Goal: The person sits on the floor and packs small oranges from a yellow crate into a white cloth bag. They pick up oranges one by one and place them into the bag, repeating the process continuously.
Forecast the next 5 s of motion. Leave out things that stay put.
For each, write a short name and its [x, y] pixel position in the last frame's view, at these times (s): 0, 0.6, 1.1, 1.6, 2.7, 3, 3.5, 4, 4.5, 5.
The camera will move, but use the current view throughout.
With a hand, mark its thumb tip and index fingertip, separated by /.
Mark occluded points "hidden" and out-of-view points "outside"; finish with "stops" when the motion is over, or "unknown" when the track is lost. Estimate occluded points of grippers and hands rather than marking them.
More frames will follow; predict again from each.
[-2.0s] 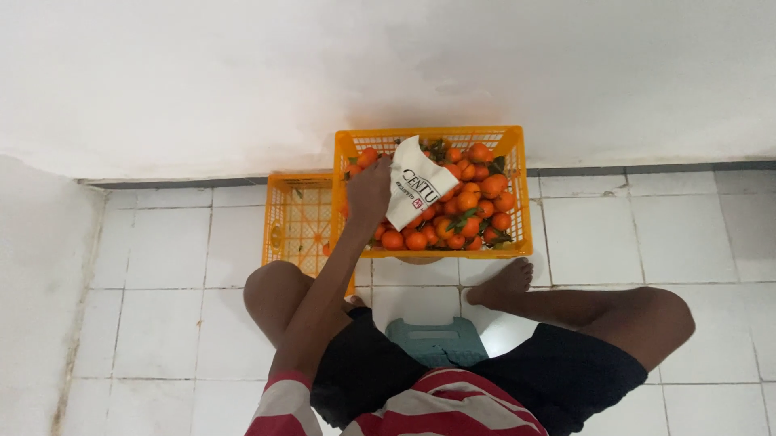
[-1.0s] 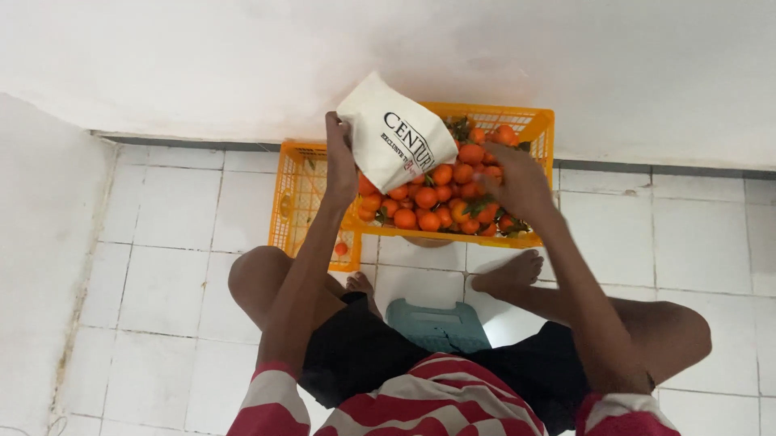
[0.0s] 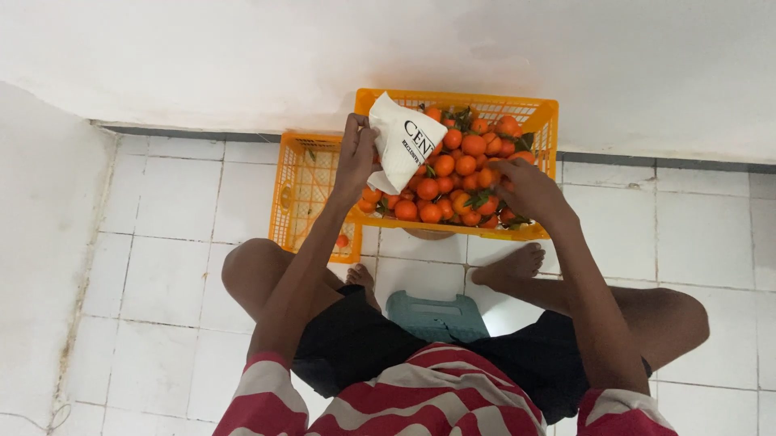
white printed cloth bag: [403, 142] [424, 141] [623, 188] [662, 260] [607, 229] [630, 228] [629, 240] [605, 231] [496, 189] [477, 174]
small orange: [444, 165] [444, 165] [444, 165] [444, 165] [444, 165] [444, 165] [444, 165] [448, 152] [460, 193] [455, 189]
left hand: [372, 130]/[372, 132] [384, 136]/[385, 133] [407, 147]/[415, 152] [431, 196]/[416, 178] [424, 197]/[416, 174] [423, 201]/[423, 172] [446, 178]/[444, 151] [456, 163]/[449, 136] [465, 212]/[463, 169] [461, 212]/[460, 168]
right hand: [496, 186]/[491, 165] [447, 162]/[464, 109] [649, 200]/[686, 172] [745, 291]/[748, 286] [643, 216]/[654, 221] [667, 225]/[686, 247] [656, 228]/[655, 263] [625, 228]/[631, 229] [508, 195]/[496, 205] [478, 217]/[470, 191]

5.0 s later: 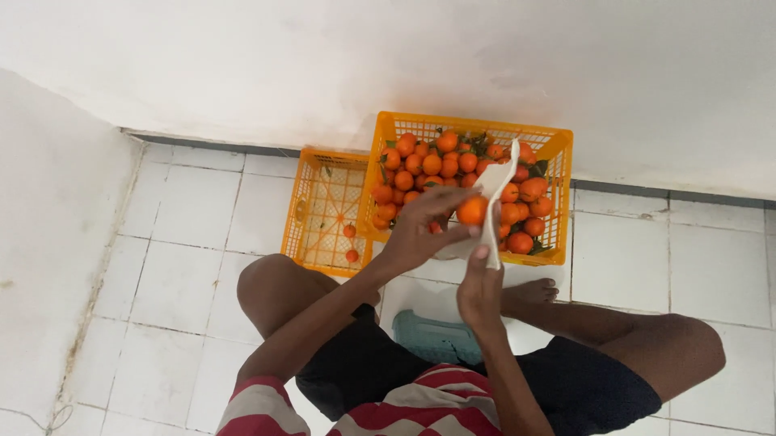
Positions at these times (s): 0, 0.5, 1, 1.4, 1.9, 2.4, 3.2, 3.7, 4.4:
white printed cloth bag: [495, 197] [499, 206] [497, 202] [495, 202] [502, 197] [485, 199] [472, 204] [473, 197] [467, 204]
small orange: [473, 211] [483, 234] [486, 235] [477, 227] [483, 227] [477, 220] [459, 215] [459, 219] [468, 217]
left hand: [478, 233]/[478, 191] [488, 251]/[493, 211] [487, 255]/[491, 209] [480, 250]/[483, 202] [479, 246]/[493, 202] [473, 240]/[477, 200] [462, 235]/[464, 197] [465, 238]/[464, 202] [470, 239]/[466, 199]
right hand: [494, 239]/[486, 213] [508, 248]/[491, 224] [514, 246]/[491, 222] [496, 250]/[493, 207] [497, 244]/[500, 205] [496, 246]/[479, 226] [476, 239]/[465, 215] [468, 235]/[473, 196] [485, 234]/[483, 201]

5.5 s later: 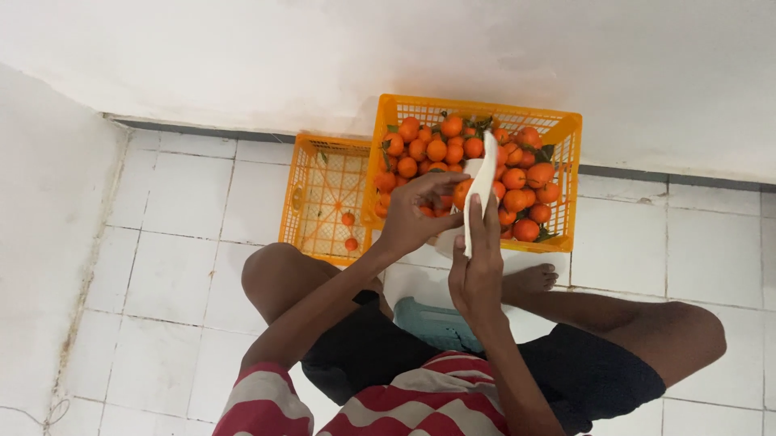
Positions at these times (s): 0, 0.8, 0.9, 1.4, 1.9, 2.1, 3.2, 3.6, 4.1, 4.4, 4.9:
white printed cloth bag: [478, 190] [480, 192] [474, 202] [471, 198] [473, 202] [479, 202] [484, 200] [477, 200] [476, 195] [477, 204] [481, 213]
small orange: [463, 195] [486, 222] [484, 211] [480, 203] [483, 211] [473, 200] [486, 233] [472, 191] [463, 189] [479, 202] [473, 214]
left hand: [471, 217]/[466, 177] [487, 240]/[491, 197] [485, 233]/[484, 188] [479, 227]/[476, 185] [484, 234]/[486, 188] [475, 225]/[474, 183] [488, 249]/[491, 208] [480, 220]/[472, 184] [474, 209]/[471, 170] [480, 220]/[481, 184] [473, 232]/[471, 187]
right hand: [464, 235]/[474, 195] [512, 213]/[495, 188] [516, 210]/[483, 205] [503, 213]/[493, 193] [512, 213]/[492, 202] [505, 218]/[486, 192] [518, 217]/[494, 201] [494, 230]/[472, 210] [483, 230]/[478, 192] [510, 212]/[476, 212] [502, 194]/[478, 197]

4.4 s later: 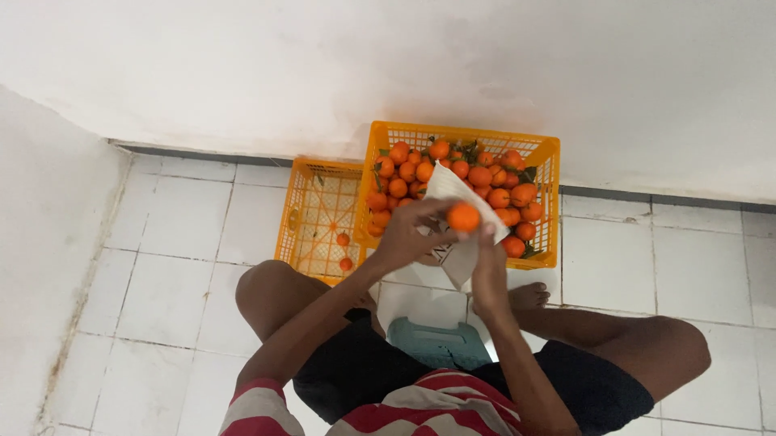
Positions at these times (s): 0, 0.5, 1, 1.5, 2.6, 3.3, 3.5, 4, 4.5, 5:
white printed cloth bag: [462, 220] [465, 227] [457, 220] [452, 225] [445, 213] [460, 209] [452, 210] [447, 214] [448, 204] [460, 208]
small orange: [463, 218] [458, 230] [443, 214] [446, 205] [436, 204] [466, 236] [448, 205] [441, 205] [448, 212] [455, 219]
left hand: [465, 235]/[465, 201] [458, 246]/[456, 204] [447, 235]/[441, 199] [450, 227]/[444, 188] [447, 228]/[437, 192] [467, 253]/[469, 215] [453, 227]/[451, 192] [447, 227]/[443, 192] [451, 229]/[447, 195] [461, 241]/[454, 202]
right hand: [491, 226]/[462, 228] [482, 209]/[463, 213] [471, 237]/[465, 249] [475, 220]/[458, 217] [456, 242]/[451, 213] [493, 222]/[463, 226] [464, 230]/[451, 214] [459, 234]/[450, 213] [443, 241]/[444, 208] [462, 242]/[470, 212]

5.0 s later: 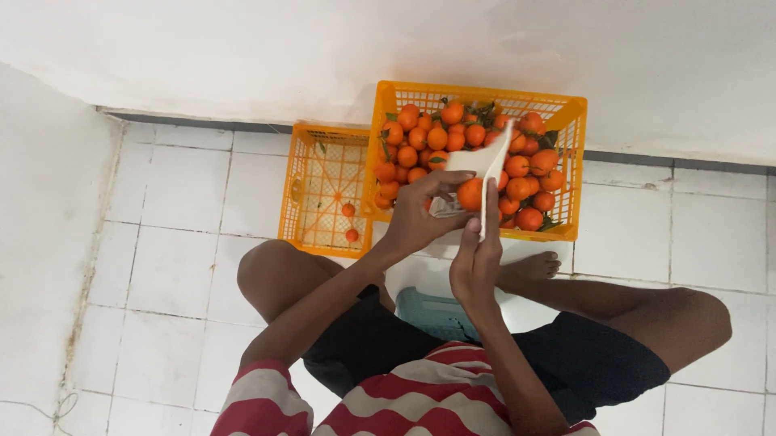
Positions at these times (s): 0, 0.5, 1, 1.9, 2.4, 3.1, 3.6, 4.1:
white printed cloth bag: [478, 182] [467, 198] [469, 202] [457, 197] [464, 183] [466, 178] [460, 187] [456, 191]
small orange: [472, 194] [469, 188] [476, 196] [460, 177] [462, 155] [475, 177] [470, 171] [466, 174]
left hand: [478, 218]/[471, 175] [475, 212]/[471, 170] [478, 218]/[478, 179] [471, 199]/[463, 159] [471, 177]/[462, 134] [475, 199]/[472, 158] [469, 193]/[466, 153] [466, 197]/[461, 155]
right hand: [481, 220]/[489, 185] [495, 192]/[484, 181] [507, 206]/[484, 198] [486, 195]/[474, 177] [492, 184]/[482, 166] [504, 170]/[478, 166] [501, 182]/[466, 172] [498, 180]/[469, 167]

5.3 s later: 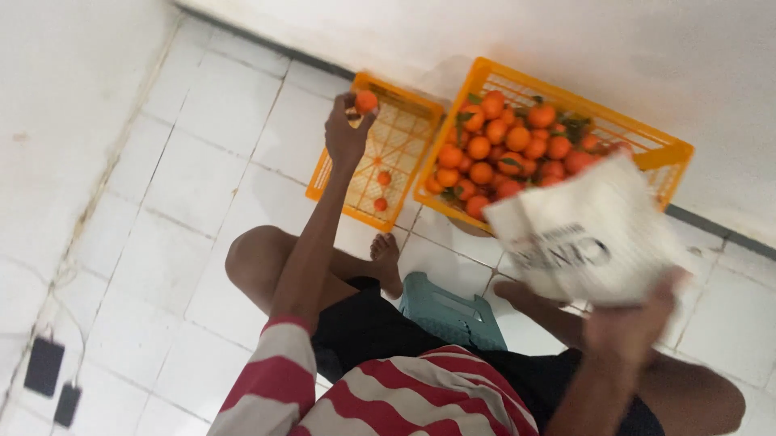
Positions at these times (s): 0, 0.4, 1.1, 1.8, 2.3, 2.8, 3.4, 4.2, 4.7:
white printed cloth bag: [588, 236] [617, 237] [664, 238] [709, 261] [765, 289] [750, 294] [753, 292] [734, 284] [608, 189]
small orange: [365, 102] [358, 166] [365, 184] hidden hidden [366, 190] stops
small orange: [559, 148] [559, 148] [559, 148] [559, 148] [559, 148] [559, 148] [559, 148] [591, 177] [574, 157]
left hand: [377, 111]/[359, 99] [364, 170]/[352, 165] [372, 192]/[363, 184] [343, 101]/[328, 74] [534, 140]/[546, 123] [553, 199]/[553, 190] [550, 196]/[558, 183] [607, 189]/[605, 167] [582, 141]/[580, 139]

